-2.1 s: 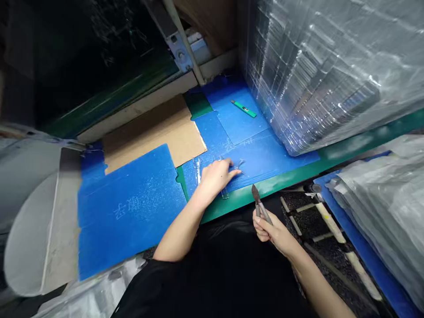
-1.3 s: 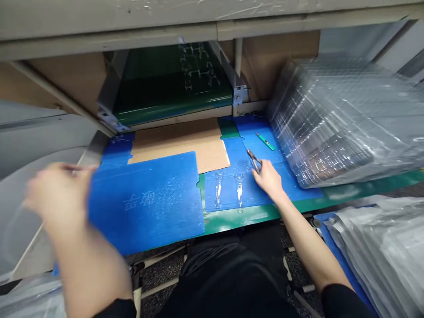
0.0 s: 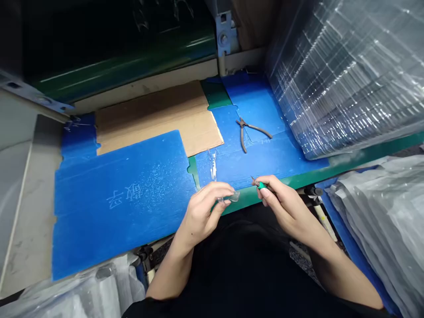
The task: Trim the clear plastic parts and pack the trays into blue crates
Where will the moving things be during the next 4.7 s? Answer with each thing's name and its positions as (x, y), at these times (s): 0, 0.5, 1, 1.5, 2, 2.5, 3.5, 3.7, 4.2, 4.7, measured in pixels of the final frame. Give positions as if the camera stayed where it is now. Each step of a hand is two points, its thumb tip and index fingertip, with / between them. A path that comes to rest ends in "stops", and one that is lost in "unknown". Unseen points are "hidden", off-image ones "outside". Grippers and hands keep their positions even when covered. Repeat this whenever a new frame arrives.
green utility knife: (260, 185) (255, 207) (253, 207) (255, 205) (266, 178) (251, 210) (251, 214) (250, 212) (253, 187) (264, 201)
clear plastic part: (223, 196) (221, 199) (217, 200) (215, 201) (238, 209) (238, 211) (239, 214) (238, 213) (245, 219) (218, 189)
left hand: (226, 201)/(232, 198) (236, 206)/(237, 202) (235, 205)/(236, 203) (235, 205)/(235, 205) (240, 215)/(244, 210) (232, 210)/(242, 214) (232, 210)/(241, 217) (232, 210)/(241, 215) (237, 212)/(243, 217) (192, 177)/(193, 174)
right hand: (261, 189)/(250, 187) (263, 210)/(253, 200) (262, 212)/(253, 197) (263, 206)/(254, 195) (269, 184)/(260, 167) (260, 212)/(249, 195) (262, 217)/(253, 196) (260, 217)/(253, 193) (260, 200)/(252, 180) (246, 201)/(244, 199)

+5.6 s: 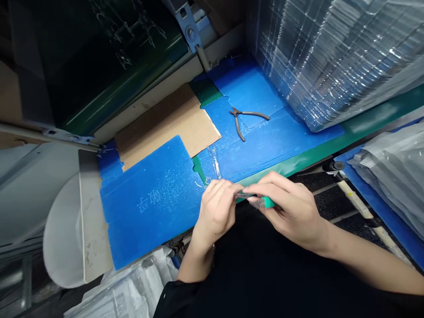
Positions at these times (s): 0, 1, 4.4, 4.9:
green utility knife: (266, 202) (264, 203) hidden (266, 170)
clear plastic part: (215, 163) (215, 163) (215, 153) (214, 179)
left hand: (236, 195)/(245, 191) (241, 204)/(235, 200) (223, 153)/(218, 159) (218, 182)/(225, 182)
right hand: (252, 196)/(244, 189) (266, 205)/(262, 204) unknown

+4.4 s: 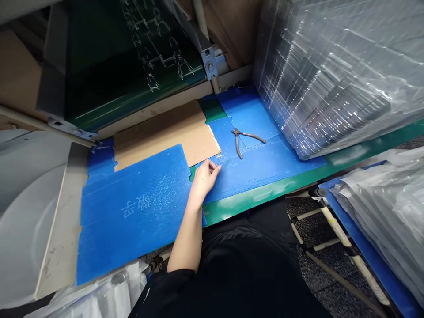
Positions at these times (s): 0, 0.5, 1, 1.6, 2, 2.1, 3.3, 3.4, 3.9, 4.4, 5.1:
green utility knife: hidden (260, 187) (253, 202) (254, 210) (267, 201) (267, 203) (246, 220) (246, 221) (246, 221) (245, 218) (257, 197)
clear plastic part: (213, 165) (217, 189) (222, 205) (224, 209) (225, 208) (229, 214) (233, 223) (233, 224) (233, 223) (232, 221) (240, 224)
left hand: (220, 166)/(215, 171) (217, 193)/(223, 194) (227, 208)/(227, 205) (230, 215)/(230, 211) (225, 201)/(232, 213) (229, 199)/(234, 215) (219, 221)/(236, 229) (220, 221)/(236, 230) (220, 220)/(234, 228) (221, 217)/(234, 226) (229, 219)/(242, 228)

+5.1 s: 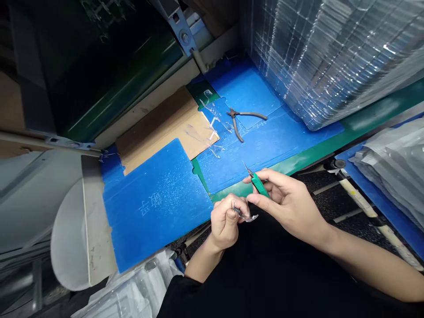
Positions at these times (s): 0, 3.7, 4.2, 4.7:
green utility knife: (258, 184) (213, 229) (288, 210) (286, 193)
right hand: (244, 195)/(246, 188) (205, 256)/(208, 244) (287, 226)/(287, 224) (291, 202)/(282, 194)

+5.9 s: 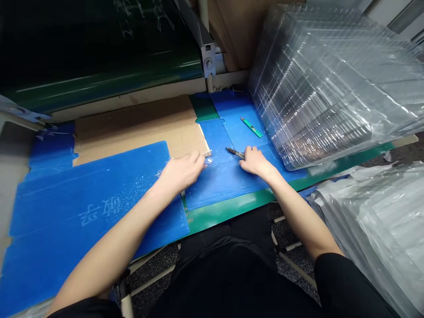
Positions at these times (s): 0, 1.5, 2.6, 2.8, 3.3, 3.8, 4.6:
metal cutting pliers: (237, 154) (212, 216) (215, 217) (215, 214) (230, 209) (242, 210) (237, 207)
clear plastic part: (201, 163) (194, 192) (198, 195) (200, 194) (197, 174) (188, 175) hidden
clear plastic part: hidden (228, 169) (237, 177) (238, 176) (223, 175) (223, 175) (218, 176)
clear plastic runner: hidden (207, 187) (213, 191) (215, 188) (214, 174) (214, 174) (239, 174)
left hand: (200, 164)/(199, 168) (173, 175)/(201, 177) (180, 175)/(211, 180) (184, 173)/(213, 177) (203, 160)/(208, 168) (196, 158)/(190, 163) (226, 172)/(216, 183)
right hand: (242, 162)/(244, 156) (205, 232)/(213, 233) (210, 232)/(215, 235) (209, 226)/(217, 232) (228, 218)/(232, 225) (241, 218)/(243, 225) (233, 220)/(234, 224)

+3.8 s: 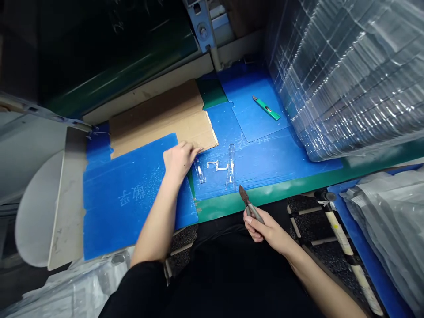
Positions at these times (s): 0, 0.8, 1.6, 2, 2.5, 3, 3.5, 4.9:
metal cutting pliers: (249, 205) (236, 207) (212, 213) (214, 213) (241, 196) (265, 209) (244, 211) (191, 143)
green utility knife: (267, 109) (267, 109) (267, 109) (267, 109) (267, 109) (267, 109) (267, 109) (249, 206)
clear plastic part: (231, 166) (218, 170) (209, 184) (213, 185) (233, 181) (229, 172) (229, 172) (179, 183)
clear plastic runner: (218, 165) (235, 169) (224, 184) (228, 185) (237, 166) (237, 156) (61, 158) hidden
left hand: (202, 148)/(198, 153) (222, 166)/(215, 177) (207, 181)/(208, 192) (211, 181)/(212, 193) (238, 167)/(229, 179) (230, 162)/(231, 152) (70, 173)/(80, 167) (177, 179)/(180, 189)
right hand: (244, 215)/(248, 221) (233, 217)/(236, 220) (220, 221)/(225, 224) (222, 225)/(228, 228) (236, 202)/(244, 208) (256, 216)/(258, 221) (247, 215)/(249, 209) (210, 219)/(212, 212)

